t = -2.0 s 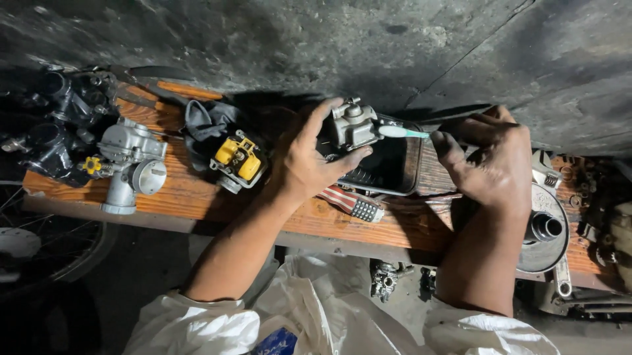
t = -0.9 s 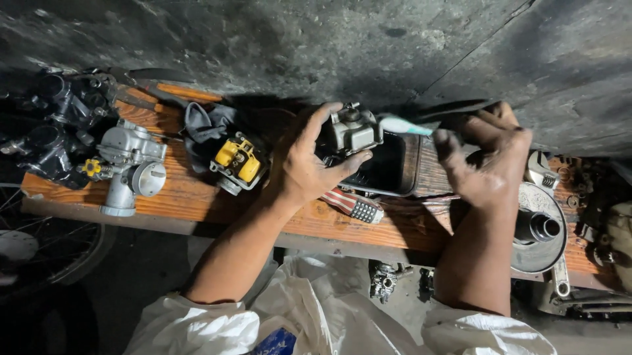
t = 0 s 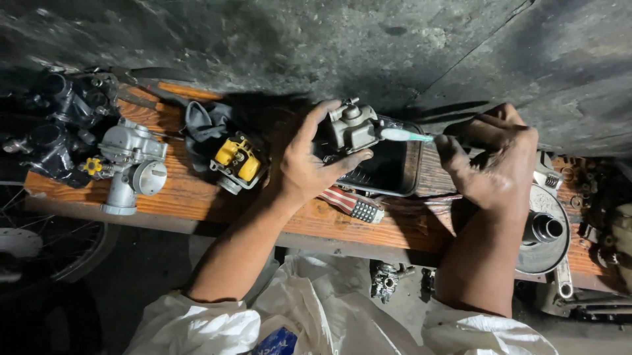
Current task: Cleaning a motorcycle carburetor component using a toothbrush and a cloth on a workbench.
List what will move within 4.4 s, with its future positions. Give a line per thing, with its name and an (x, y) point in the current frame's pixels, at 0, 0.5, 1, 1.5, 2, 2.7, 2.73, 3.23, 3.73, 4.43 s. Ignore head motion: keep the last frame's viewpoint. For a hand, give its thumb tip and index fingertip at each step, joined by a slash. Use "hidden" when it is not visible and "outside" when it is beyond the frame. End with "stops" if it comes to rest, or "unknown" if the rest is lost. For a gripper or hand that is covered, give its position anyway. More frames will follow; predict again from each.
silver metal carburetor float bowl: (353, 126) (355, 128) (358, 132) (360, 133) (364, 134) (363, 136) (363, 138) (363, 138) (361, 137) (349, 132)
white and teal toothbrush: (426, 138) (431, 135) (424, 133) (413, 140) (395, 153) (408, 145) (408, 144) (423, 136) (433, 120) (408, 129)
left hand: (365, 155)/(335, 106) (367, 156)/(337, 107) (364, 158)/(348, 112) (363, 163)/(348, 116) (367, 158)/(356, 117) (364, 165)/(351, 120) (364, 167)/(350, 120) (365, 167)/(351, 122) (362, 161)/(347, 122) (358, 159)/(329, 119)
right hand: (442, 136)/(469, 165) (449, 133)/(457, 144) (442, 132)/(453, 129) (433, 139)/(448, 139) (413, 162)/(423, 153) (427, 149)/(445, 133) (428, 146)/(445, 140) (438, 134)/(460, 163) (448, 121)/(468, 138) (421, 143)/(456, 119)

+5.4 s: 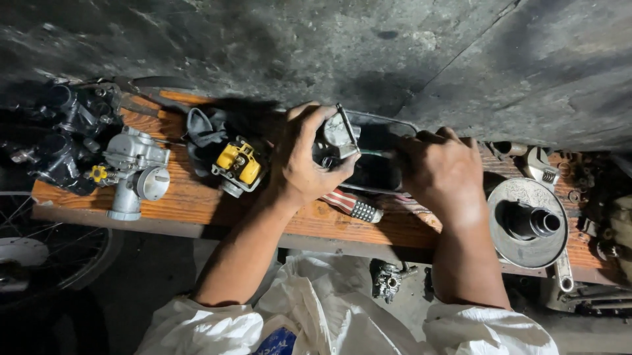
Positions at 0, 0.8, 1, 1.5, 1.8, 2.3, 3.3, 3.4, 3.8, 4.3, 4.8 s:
silver metal carburetor float bowl: (341, 131) (352, 140) (348, 140) (355, 141) (343, 133) (353, 141) (355, 140) (351, 138) (343, 131) stops
white and teal toothbrush: (383, 154) (390, 133) (384, 137) (400, 135) (386, 155) (397, 128) (399, 128) (397, 134) (382, 150) (389, 152) (415, 143)
left hand: (353, 151)/(332, 111) (352, 152)/(346, 116) (347, 148)/(340, 116) (350, 151)/(349, 117) (343, 147)/(338, 115) (351, 153)/(345, 120) (353, 155)/(347, 123) (351, 152)/(344, 117) (344, 150)/(337, 114) (349, 151)/(335, 114) (344, 147)/(331, 111)
right hand: (402, 165)/(401, 156) (408, 136)/(412, 134) (401, 142)/(403, 141) (416, 142)/(418, 140) (402, 154)/(403, 153) (408, 136)/(413, 129) (410, 138)/(417, 130) (408, 144)/(413, 137) (396, 153)/(402, 149) (406, 150)/(410, 147) (436, 148)/(435, 144)

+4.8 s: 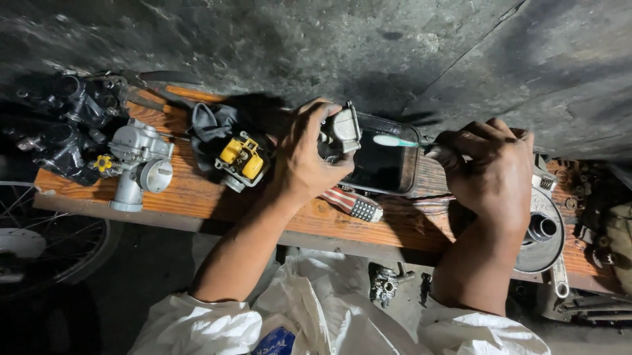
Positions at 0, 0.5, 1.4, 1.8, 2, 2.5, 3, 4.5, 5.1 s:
silver metal carburetor float bowl: (345, 128) (350, 129) (352, 117) (344, 126) (347, 125) (349, 125) (355, 135) (354, 135) (349, 130)
white and teal toothbrush: (416, 144) (407, 148) (380, 159) (398, 150) (403, 147) (413, 132) (407, 130) (411, 124) (403, 134)
left hand: (346, 145)/(334, 108) (350, 147)/(339, 111) (359, 141)/(345, 129) (341, 132)/(338, 122) (330, 125)/(333, 115) (346, 146)/(334, 122) (354, 148)/(343, 128) (350, 149)/(337, 130) (348, 146)/(334, 127)
right hand: (436, 149)/(435, 145) (424, 151)/(425, 146) (405, 168)/(408, 158) (410, 150)/(425, 156) (414, 146)/(440, 164) (425, 131)/(450, 158) (419, 137)/(429, 141) (421, 129)/(427, 137) (416, 135)/(429, 152)

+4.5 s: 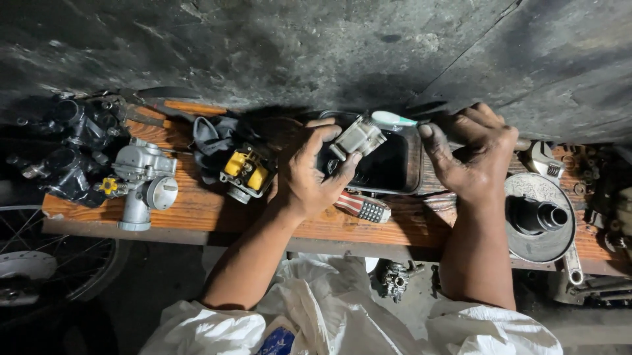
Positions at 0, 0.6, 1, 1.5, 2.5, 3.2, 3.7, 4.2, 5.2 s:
white and teal toothbrush: (414, 123) (407, 134) (409, 136) (403, 141) (407, 130) (402, 132) (382, 152) (420, 124) (398, 143)
left hand: (354, 154)/(340, 135) (352, 151)/(337, 133) (352, 152)/(337, 130) (353, 154)/(337, 132) (353, 159)/(337, 132) (367, 170)/(346, 133) (351, 157)/(329, 125) (351, 159)/(333, 130) (360, 168)/(342, 136)
right hand: (424, 128)/(431, 135) (420, 135)/(434, 151) (428, 150)/(463, 128) (417, 144)/(445, 142) (423, 129)/(450, 132) (418, 130)/(442, 150) (407, 164)/(417, 154) (432, 137)/(442, 142) (416, 144)/(437, 167)

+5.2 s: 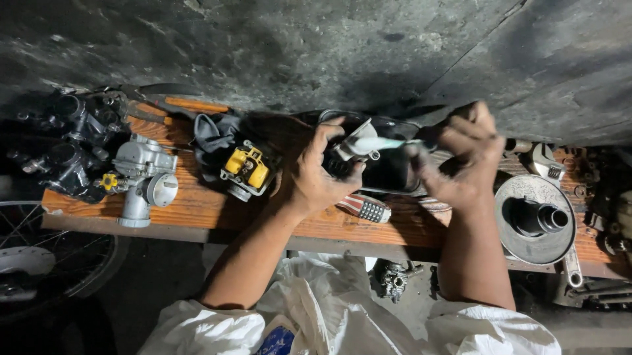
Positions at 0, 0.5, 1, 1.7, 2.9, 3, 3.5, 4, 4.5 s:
silver metal carburetor float bowl: (357, 142) (350, 141) (349, 142) (340, 130) (346, 133) (346, 133) (349, 133) (356, 142) (355, 143)
white and teal toothbrush: (399, 143) (427, 119) (411, 129) (394, 139) (380, 154) (379, 153) (413, 131) (389, 142) (393, 143)
left hand: (361, 168)/(343, 135) (354, 166)/(337, 135) (351, 168)/(329, 142) (351, 158)/(322, 123) (359, 158)/(334, 105) (360, 156)/(334, 108) (364, 152)/(346, 117) (365, 156)/(354, 124) (363, 158)/(350, 129)
right hand: (418, 144)/(438, 167) (440, 118)/(473, 157) (421, 137)/(429, 147) (410, 142)/(421, 150) (396, 163)/(403, 153) (400, 162)/(406, 153) (427, 142)/(433, 146) (403, 146)/(410, 151) (411, 146)/(418, 148)

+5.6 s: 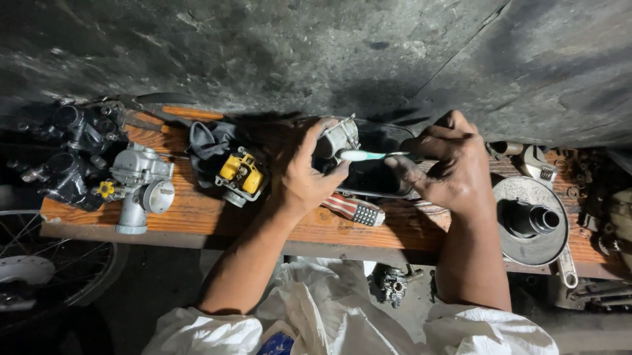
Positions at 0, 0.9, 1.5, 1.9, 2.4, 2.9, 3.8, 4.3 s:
silver metal carburetor float bowl: (339, 138) (340, 141) (336, 142) (337, 140) (343, 142) (337, 151) stops
white and teal toothbrush: (383, 155) (383, 154) (387, 150) (391, 151) (382, 156) (407, 132) (394, 153) (408, 148)
left hand: (345, 155)/(335, 122) (352, 160)/(336, 125) (349, 157)/(333, 125) (349, 158)/(333, 121) (354, 164)/(340, 133) (351, 167)/(329, 136) stops
right hand: (394, 161)/(404, 159) (398, 160)/(411, 158) (403, 161)/(413, 156) (405, 161)/(416, 158) (400, 161)/(410, 159) (414, 144)/(422, 146) (404, 162)/(417, 169) (419, 158)/(428, 161)

